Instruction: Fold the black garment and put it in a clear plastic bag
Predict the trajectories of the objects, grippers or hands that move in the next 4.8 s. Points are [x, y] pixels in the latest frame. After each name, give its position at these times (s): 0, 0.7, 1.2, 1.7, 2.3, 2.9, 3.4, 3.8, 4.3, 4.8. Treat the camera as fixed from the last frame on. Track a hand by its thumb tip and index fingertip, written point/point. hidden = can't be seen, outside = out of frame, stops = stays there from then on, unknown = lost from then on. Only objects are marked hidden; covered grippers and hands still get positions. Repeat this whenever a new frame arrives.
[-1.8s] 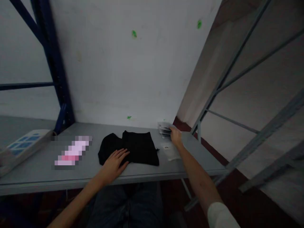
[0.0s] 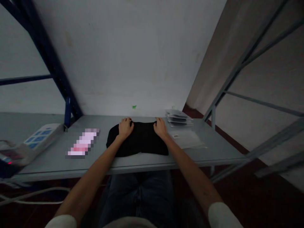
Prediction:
left hand: [133, 123]/[132, 121] [131, 119]/[132, 115] [118, 133]/[121, 126] [117, 122]/[118, 122] [106, 148]/[112, 145] [107, 147]/[110, 146] [112, 132]/[112, 133] [115, 131]/[107, 130] [118, 127]/[113, 122] [144, 123]/[141, 120]
right hand: [156, 123]/[155, 118] [158, 122]/[156, 119] [165, 139]/[161, 135] [162, 141]/[158, 138] [166, 151]/[163, 149] [170, 146]/[167, 145] [166, 130]/[165, 130] [160, 127]/[157, 123] [118, 146]/[128, 128] [141, 135]/[149, 125]

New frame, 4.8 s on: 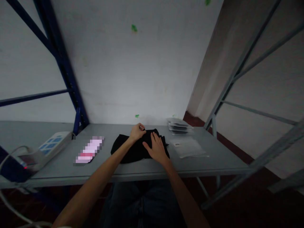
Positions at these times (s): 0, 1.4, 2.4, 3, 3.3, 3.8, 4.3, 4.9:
black garment: [146, 144] [138, 145] [149, 145] [149, 144] [149, 144] stops
left hand: [147, 132]/[144, 129] [130, 143]/[134, 140] [145, 148]/[146, 143] [144, 149]/[145, 146] [143, 149]/[145, 146] [143, 149]/[145, 140] [144, 150]/[145, 142] [142, 148]/[144, 142]
right hand: [143, 143]/[151, 133] [138, 150]/[141, 141] [157, 141]/[158, 142] [155, 145]/[156, 144] [155, 145]/[154, 139] [155, 143]/[152, 139] [148, 150]/[149, 141] [185, 161]/[181, 156]

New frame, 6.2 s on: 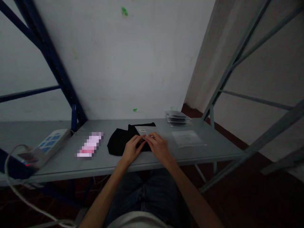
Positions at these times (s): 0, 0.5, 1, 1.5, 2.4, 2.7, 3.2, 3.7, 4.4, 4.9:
clear plastic bag: [148, 131] [146, 131] [146, 130] [148, 130] [145, 128] [143, 129] [135, 127] [133, 129] [132, 130] [131, 131]
left hand: [144, 142]/[146, 136] [143, 140]/[144, 140] [138, 137]/[138, 138] [135, 135]/[135, 135] [139, 139]/[140, 138] [138, 138]/[139, 137] [135, 138]/[136, 135] [131, 137]/[133, 131] stops
right hand: [148, 139]/[144, 137] [147, 139]/[145, 139] [157, 133]/[156, 134] [164, 131]/[162, 131] [151, 138]/[147, 136] [146, 134]/[144, 134] [137, 136]/[139, 123] [152, 131]/[151, 132] [147, 135]/[149, 133] [146, 132]/[149, 129]

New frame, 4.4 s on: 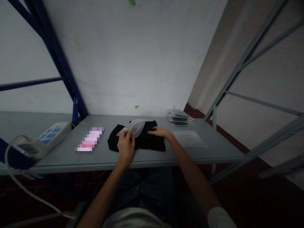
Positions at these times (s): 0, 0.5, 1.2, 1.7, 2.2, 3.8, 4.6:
black garment: [149, 132] [148, 131] [146, 130] [141, 131] [135, 131] [139, 130] [141, 128]
clear plastic bag: [133, 127] [133, 128] [136, 126] [132, 129] [130, 132] [138, 128] [138, 128]
left hand: [132, 135]/[134, 129] [132, 135]/[133, 129] [136, 136]/[139, 129] [138, 138]/[142, 130] [138, 139]/[144, 135] [130, 138]/[133, 135] [145, 138]/[148, 132]
right hand: [148, 133]/[151, 131] [148, 130]/[150, 127] [149, 127]/[150, 124] [143, 128]/[145, 127] [137, 131]/[138, 129] [143, 138]/[143, 133] [151, 133]/[151, 134]

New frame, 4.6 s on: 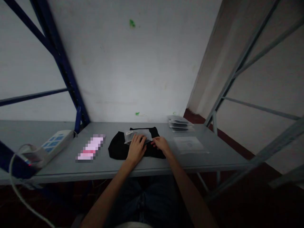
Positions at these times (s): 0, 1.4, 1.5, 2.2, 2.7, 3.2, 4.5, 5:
left hand: [145, 144]/[148, 139] [129, 146]/[130, 143] [129, 144]/[131, 141] [140, 153]/[138, 143] [140, 158]/[140, 148] [140, 160]/[141, 148] stops
right hand: [152, 139]/[152, 141] [156, 143]/[157, 146] [157, 141]/[157, 143] [147, 154]/[146, 143] [147, 158]/[147, 146] stops

